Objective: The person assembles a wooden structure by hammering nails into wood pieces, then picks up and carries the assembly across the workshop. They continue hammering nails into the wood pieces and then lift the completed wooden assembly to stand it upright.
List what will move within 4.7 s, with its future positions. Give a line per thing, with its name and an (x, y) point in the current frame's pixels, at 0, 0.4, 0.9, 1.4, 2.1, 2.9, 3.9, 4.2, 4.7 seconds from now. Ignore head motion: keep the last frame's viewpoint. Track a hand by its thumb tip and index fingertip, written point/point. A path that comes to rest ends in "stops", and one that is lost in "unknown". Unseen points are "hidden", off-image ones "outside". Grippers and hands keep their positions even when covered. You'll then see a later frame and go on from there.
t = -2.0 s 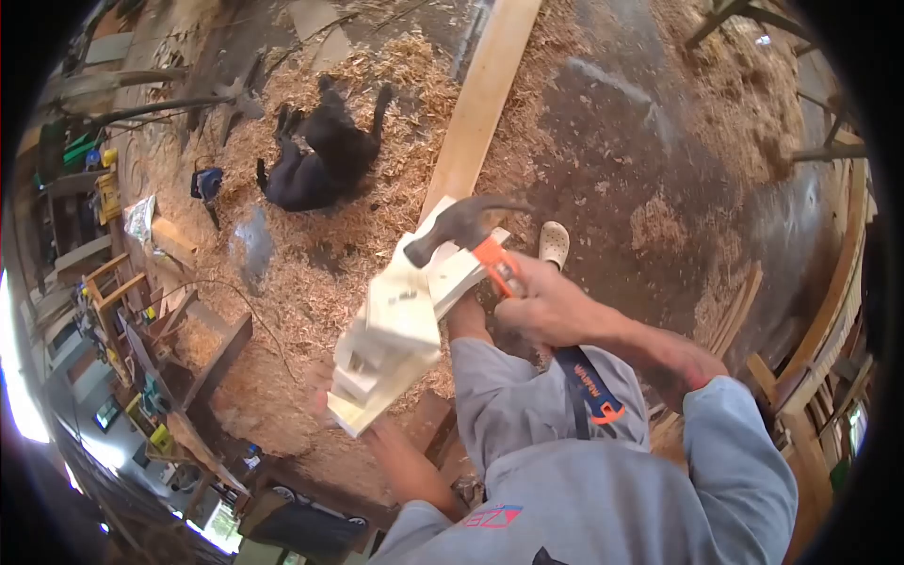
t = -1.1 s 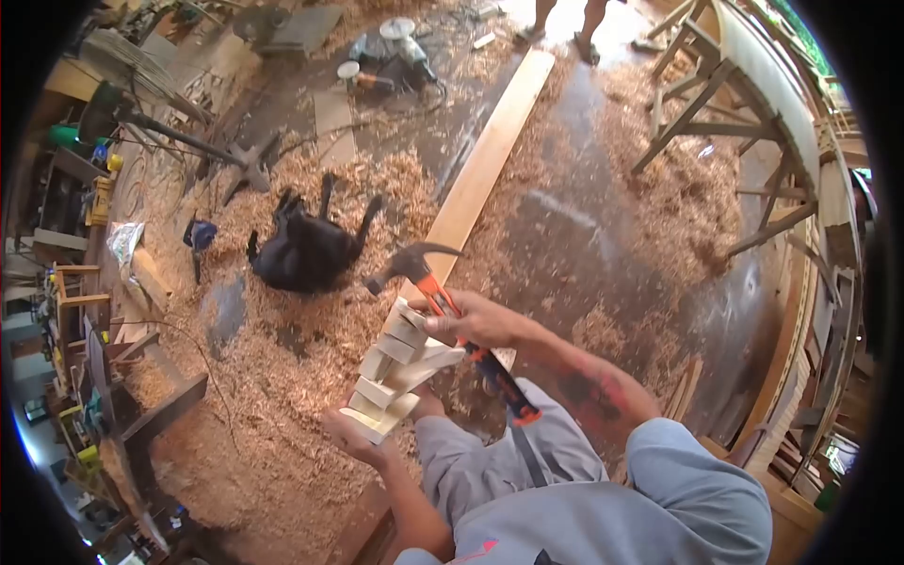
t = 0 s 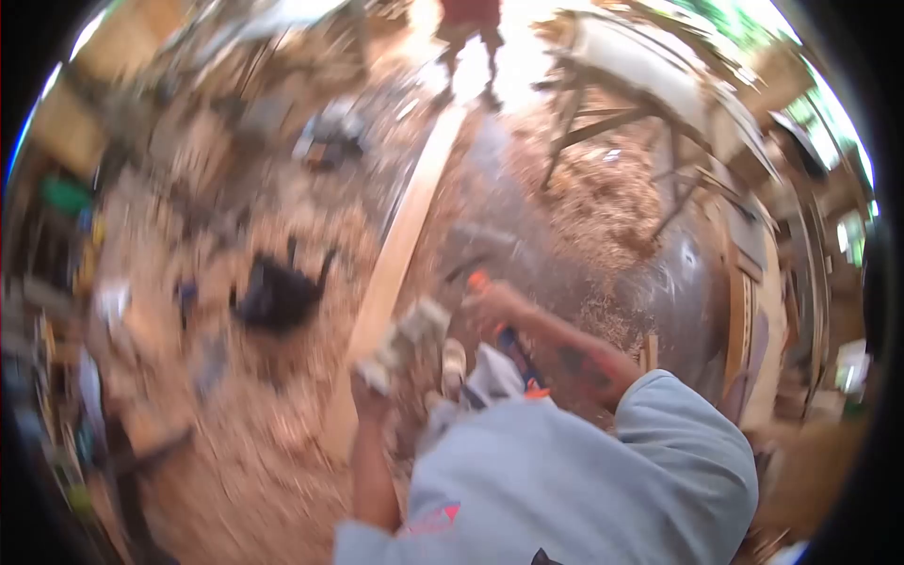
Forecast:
claw hammer with orange and blue handle: (492, 304) (438, 311) (369, 322) (356, 334) (359, 334) (354, 325) (343, 320) stops
pale wooden assembly: (410, 350) (388, 354) (368, 358) (369, 364) (369, 363) (368, 359) (362, 360) stops
left hand: (389, 373)/(371, 358) (384, 375)/(350, 356) (375, 373)/(334, 373) (373, 389)/(341, 379) (371, 385)/(344, 375) (361, 373)/(330, 361) (351, 373)/(331, 361) (346, 373)/(326, 362) (346, 367)/(319, 354)
right hand: (475, 293)/(463, 304) (422, 328)/(418, 308) (383, 332)/(359, 321) (382, 346)/(362, 329) (379, 344)/(363, 326) (373, 340)/(357, 321) (348, 336)/(346, 319) (345, 336)/(343, 317) (341, 334)/(341, 317)

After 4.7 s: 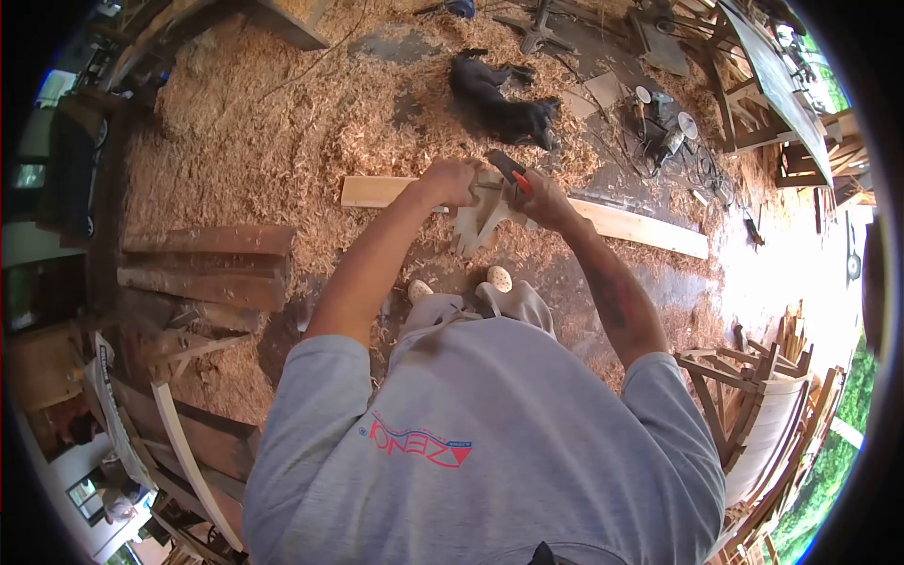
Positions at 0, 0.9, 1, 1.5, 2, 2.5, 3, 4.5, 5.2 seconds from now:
claw hammer with orange and blue handle: (523, 184) (527, 186) (526, 185) (527, 198) (565, 249) (562, 263) (564, 268) (611, 333) (626, 377)
pale wooden assembly: (483, 209) (483, 205) (482, 206) (486, 221) (486, 243) (491, 252) (491, 263) (542, 283) (563, 323)
left hand: (471, 198)/(475, 166) (453, 203)/(468, 152) (448, 206)/(459, 155) (454, 209)/(464, 180) (439, 222)/(440, 221) (451, 206)/(449, 212) (462, 222)/(465, 213) (531, 314)/(542, 300) (537, 316)/(559, 303)
right hand: (508, 188)/(523, 185) (513, 204)/(524, 182) (515, 204)/(523, 181) (520, 224)/(524, 204) (539, 242)/(541, 233) (539, 247)/(542, 252) (539, 265)/(546, 259) (610, 309)/(607, 313) (640, 353)/(631, 358)

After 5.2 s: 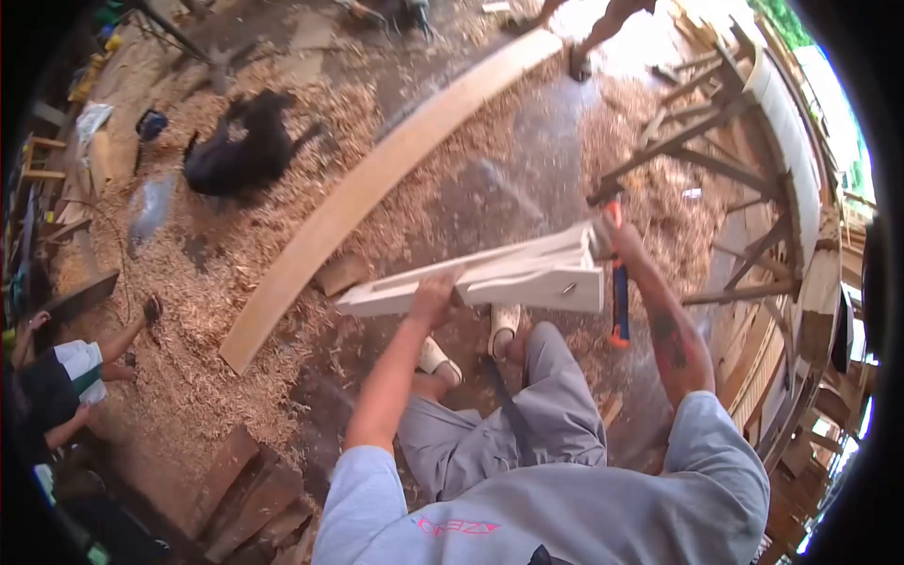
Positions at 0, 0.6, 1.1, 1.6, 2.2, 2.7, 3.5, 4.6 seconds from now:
claw hammer with orange and blue handle: (617, 254) (542, 232) (564, 259) (550, 293) (546, 307) stops
pale wooden assembly: (487, 278) (472, 255) (454, 263) (449, 275) (466, 264) (477, 263) (481, 280) (473, 280)
left hand: (455, 302)/(459, 265) (456, 269)/(456, 253) (449, 268)/(444, 252) (457, 283)/(456, 270) (453, 271)/(452, 261) (454, 276)/(452, 260) (454, 302)/(447, 285) (450, 301)/(448, 282)
right hand: (603, 210)/(601, 223) (533, 214)/(529, 222) (554, 257)/(555, 258) (540, 293)/(552, 291) (528, 271)/(536, 262) (515, 265)/(533, 242) (515, 272)/(526, 272) (508, 273)/(518, 260)

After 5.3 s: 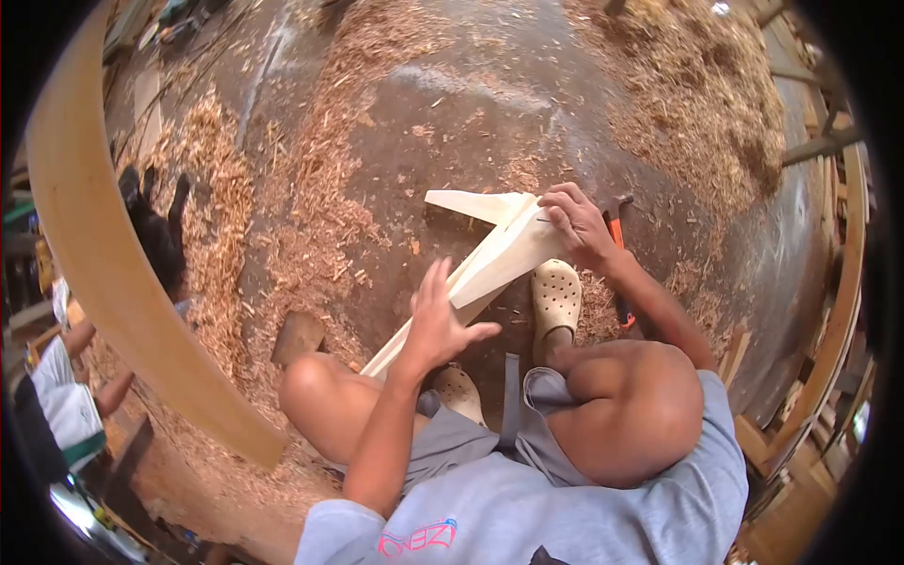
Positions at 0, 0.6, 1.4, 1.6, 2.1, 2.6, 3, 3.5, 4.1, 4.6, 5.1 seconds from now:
claw hammer with orange and blue handle: (617, 240) (619, 250) (711, 276) (629, 288) (621, 262) (689, 252) (689, 254) (617, 256) (611, 137) (597, 186) (604, 147)
pale wooden assembly: (466, 282) (457, 293) (446, 310) stops
left hand: (493, 324)/(446, 258) (527, 281)/(503, 228) (525, 276)/(498, 248) (527, 275)/(498, 245) (527, 276)/(500, 244) (521, 269)/(501, 245) (526, 276)/(505, 251) (528, 274)/(508, 249) (534, 276)/(512, 243) stops
right hand: (548, 210)/(541, 203) (608, 252)/(633, 242) (707, 309)/(685, 283) (621, 314)/(608, 298) (607, 268)/(604, 270) (649, 271)/(634, 253) (653, 282)/(656, 288) (605, 269)/(619, 256) (597, 177)/(622, 175) (608, 175)/(626, 173) (625, 163)/(634, 164)

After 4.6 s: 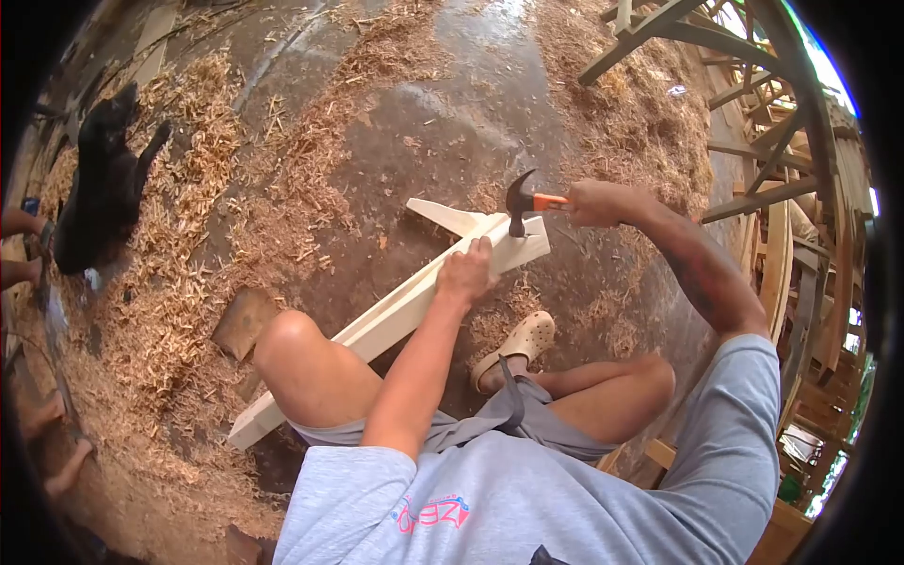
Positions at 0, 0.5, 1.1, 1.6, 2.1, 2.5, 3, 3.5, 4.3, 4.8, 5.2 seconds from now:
claw hammer with orange and blue handle: (562, 202) (573, 174) (574, 202) (580, 193) (562, 282) (755, 253) (598, 232) (558, 282) (726, 260) (656, 264) (601, 279)
right hand: (571, 195)/(583, 197) (585, 188)/(590, 190) (581, 196)/(582, 199) (577, 199)/(582, 197) (550, 272)/(557, 269) (705, 232)/(672, 240) (601, 237)/(585, 255) (565, 282)/(547, 302) (734, 277)/(686, 275) (659, 275)/(626, 287) (602, 297)/(570, 314)

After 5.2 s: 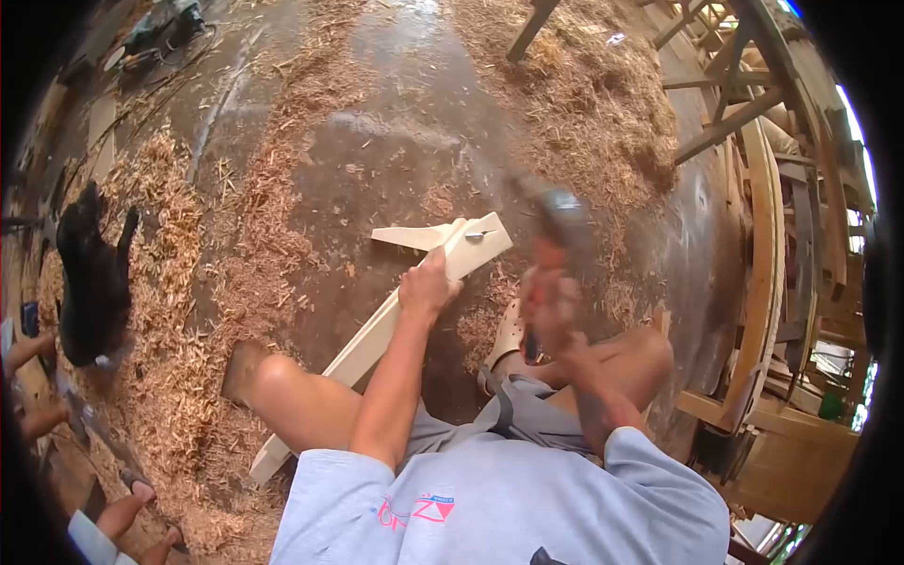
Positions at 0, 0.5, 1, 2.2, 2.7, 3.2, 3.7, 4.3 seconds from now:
claw hammer with orange and blue handle: (547, 261) (604, 258) (644, 214) (565, 281) stops
pale wooden assembly: (388, 318) (389, 315) (388, 319) (401, 296) (408, 305) stops
left hand: (454, 279)/(442, 249) (456, 278)/(441, 251) (455, 279)/(440, 253) (411, 298)/(388, 249) (397, 309)/(357, 258) (398, 278)/(377, 264) (439, 344)/(433, 305) (429, 327)/(419, 286)
right hand: (552, 280)/(528, 303) (573, 272)/(548, 285) (633, 213)/(613, 248) (454, 262)/(460, 216) (476, 269)/(484, 231) (505, 280)/(512, 241) (501, 275)/(495, 260) (504, 263)/(498, 252)

